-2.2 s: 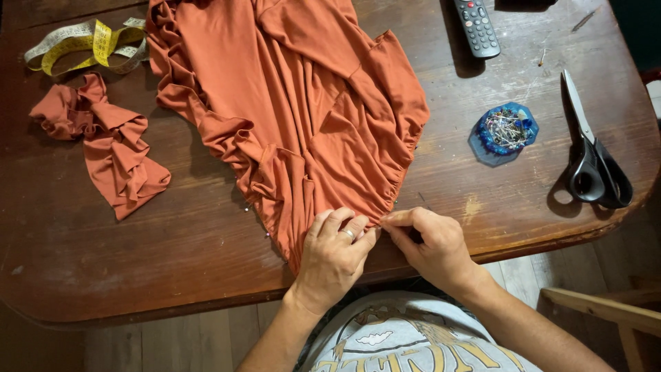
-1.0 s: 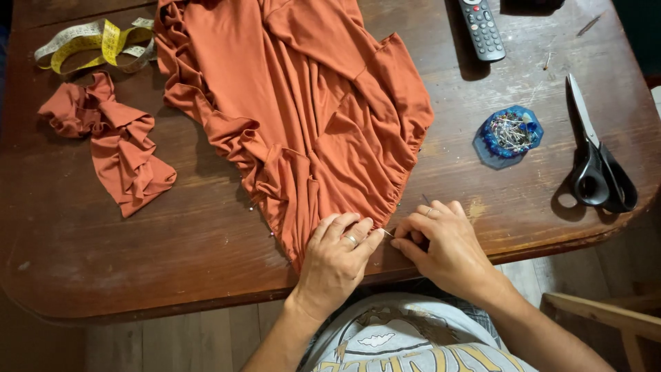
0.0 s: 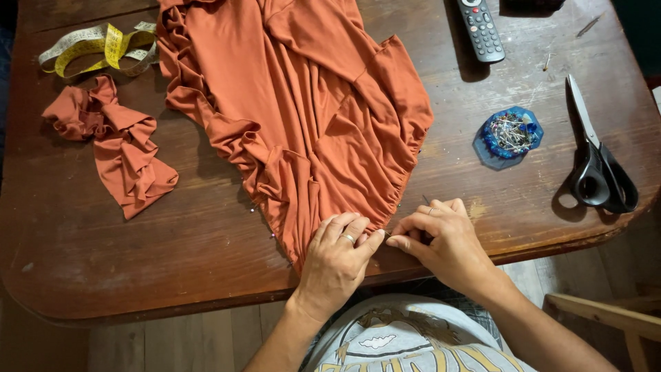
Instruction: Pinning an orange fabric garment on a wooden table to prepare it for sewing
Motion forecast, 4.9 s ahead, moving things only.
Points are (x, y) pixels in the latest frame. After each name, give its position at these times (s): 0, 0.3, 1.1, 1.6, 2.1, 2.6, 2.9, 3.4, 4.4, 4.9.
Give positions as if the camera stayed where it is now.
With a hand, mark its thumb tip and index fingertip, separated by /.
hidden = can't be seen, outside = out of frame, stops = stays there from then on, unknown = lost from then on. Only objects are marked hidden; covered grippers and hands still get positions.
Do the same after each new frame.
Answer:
orange fabric garment: (299, 119) (299, 119) (299, 119) (299, 119) (299, 118) (296, 115) (292, 110) (287, 103) (304, 104) (307, 105)
sewing pin: (387, 235) (385, 235) (383, 232) (382, 231) (382, 229) (378, 235) (355, 246) (335, 268) stops
left hand: (366, 237)/(382, 229) (365, 237)/(382, 228) (361, 238)/(378, 231) (364, 237)/(379, 231) (363, 238)/(379, 231) (356, 249)/(375, 236) (333, 260)/(353, 245) (370, 164)/(382, 151) (388, 201)/(393, 191) (388, 202)/(392, 193)
right hand: (389, 241)/(398, 238) (386, 239)/(396, 234) (385, 237)/(390, 235) (385, 230)/(387, 231) (386, 228)/(409, 226) (412, 220)/(429, 213) (430, 194)/(440, 183) (389, 129)/(399, 101) (421, 173)/(415, 171) (428, 171)/(425, 176)

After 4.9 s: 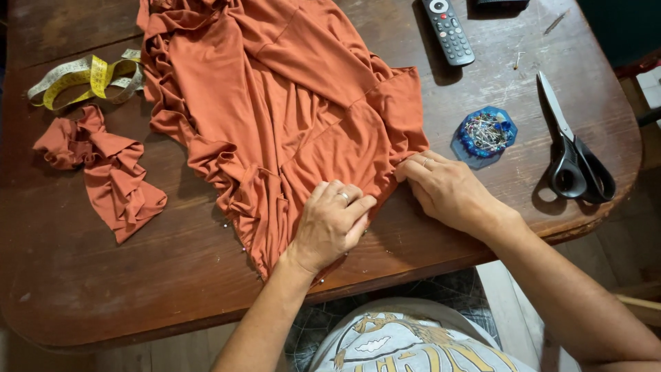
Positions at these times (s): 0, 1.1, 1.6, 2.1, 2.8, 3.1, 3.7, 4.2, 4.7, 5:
left hand: (370, 210)/(374, 202) (370, 218)/(383, 208) stops
right hand: (407, 177)/(404, 182) (403, 181)/(390, 179) (388, 194)/(391, 183) (388, 194)/(391, 182) (388, 194)/(393, 182) (389, 194)/(392, 184) (389, 196)/(380, 172) (391, 196)/(383, 175) (396, 188)/(385, 174) (390, 191)/(387, 173)

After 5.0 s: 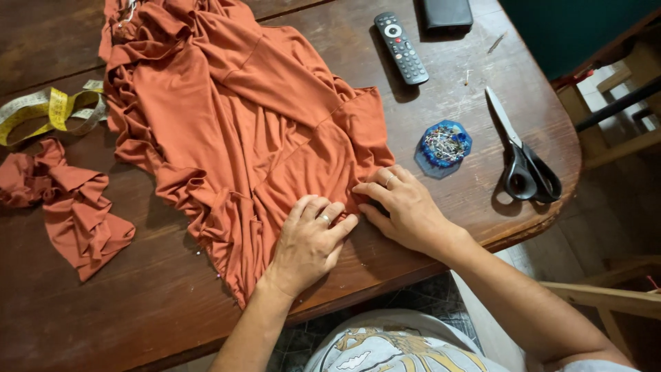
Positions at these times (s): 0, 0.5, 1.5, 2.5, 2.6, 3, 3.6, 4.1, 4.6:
sewing pin: hidden hidden (449, 128) (367, 213) (367, 213) (363, 215) stops
right hand: (359, 206)/(354, 189) (414, 169)/(407, 158) (462, 124)/(454, 124) (375, 220)/(371, 214) stops

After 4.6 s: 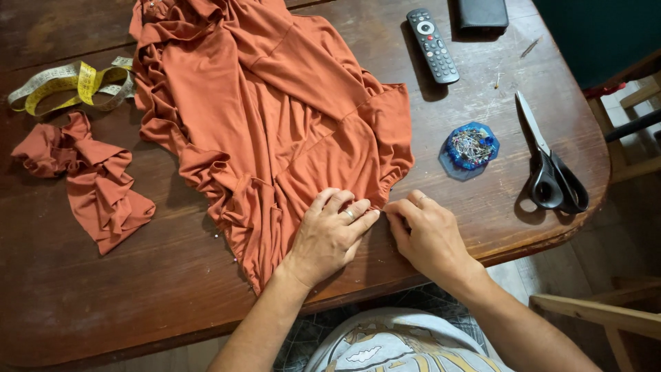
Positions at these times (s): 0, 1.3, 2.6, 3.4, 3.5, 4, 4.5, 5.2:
orange fabric garment: (273, 131) (273, 131) (273, 130) (274, 131) (273, 130) (274, 129) (274, 134) (250, 125)
left hand: (367, 228)/(377, 214) (364, 228)/(376, 214) (364, 228)/(376, 215) (364, 228)/(376, 214) (364, 228)/(376, 214) (366, 226)/(374, 213) (365, 222)/(366, 204) (297, 166)/(300, 154)
right hand: (391, 216)/(390, 214) (384, 211)/(385, 210) (382, 211)/(389, 215) (387, 209)/(399, 200) (386, 209)/(398, 200) (401, 207)/(409, 199) (418, 207)/(420, 183) (398, 82)/(390, 66)

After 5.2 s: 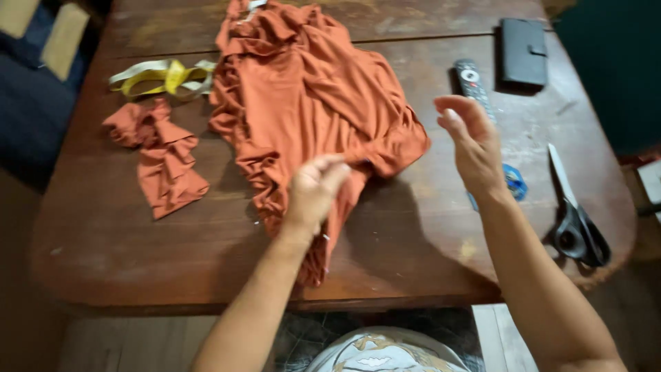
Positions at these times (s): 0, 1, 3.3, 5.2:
orange fabric garment: (310, 129) (263, 124) (170, 52) outside
left hand: (342, 170)/(347, 161) (238, 170)/(231, 159) outside (111, 18)/outside
right hand: (444, 113)/(439, 99) (303, 66)/(314, 72) (310, 16)/(308, 13) outside

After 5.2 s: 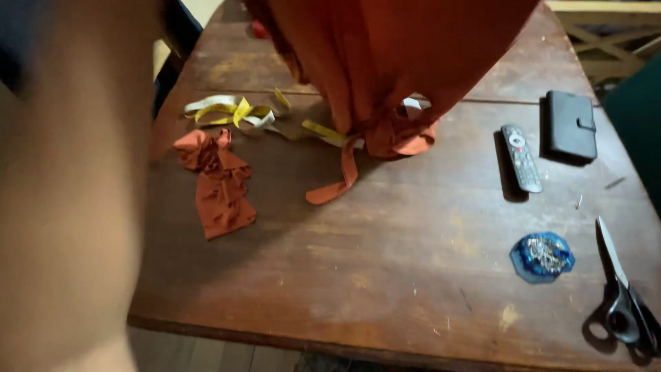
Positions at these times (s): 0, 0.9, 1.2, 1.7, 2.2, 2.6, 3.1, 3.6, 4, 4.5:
orange fabric garment: (382, 57) (373, 196) (388, 202) (398, 202) (395, 206) stops
left hand: (243, 81)/(184, 22) (331, 299)/(329, 302) (401, 348)/(402, 345) (456, 269)/(464, 262) (432, 305)/(429, 305) (430, 305)/(429, 309) (433, 308)/(433, 311) (432, 306)/(440, 304) (428, 310)/(436, 309) (428, 313)/(436, 312)
right hand: (585, 63)/(620, 4) (466, 255)/(463, 250) (495, 236)/(476, 225) (462, 273)/(456, 266) (468, 287)/(457, 286) (472, 289)/(460, 288) (457, 299)/(449, 295) (459, 302)/(448, 300) (459, 301)/(447, 302) (470, 294)/(452, 281)

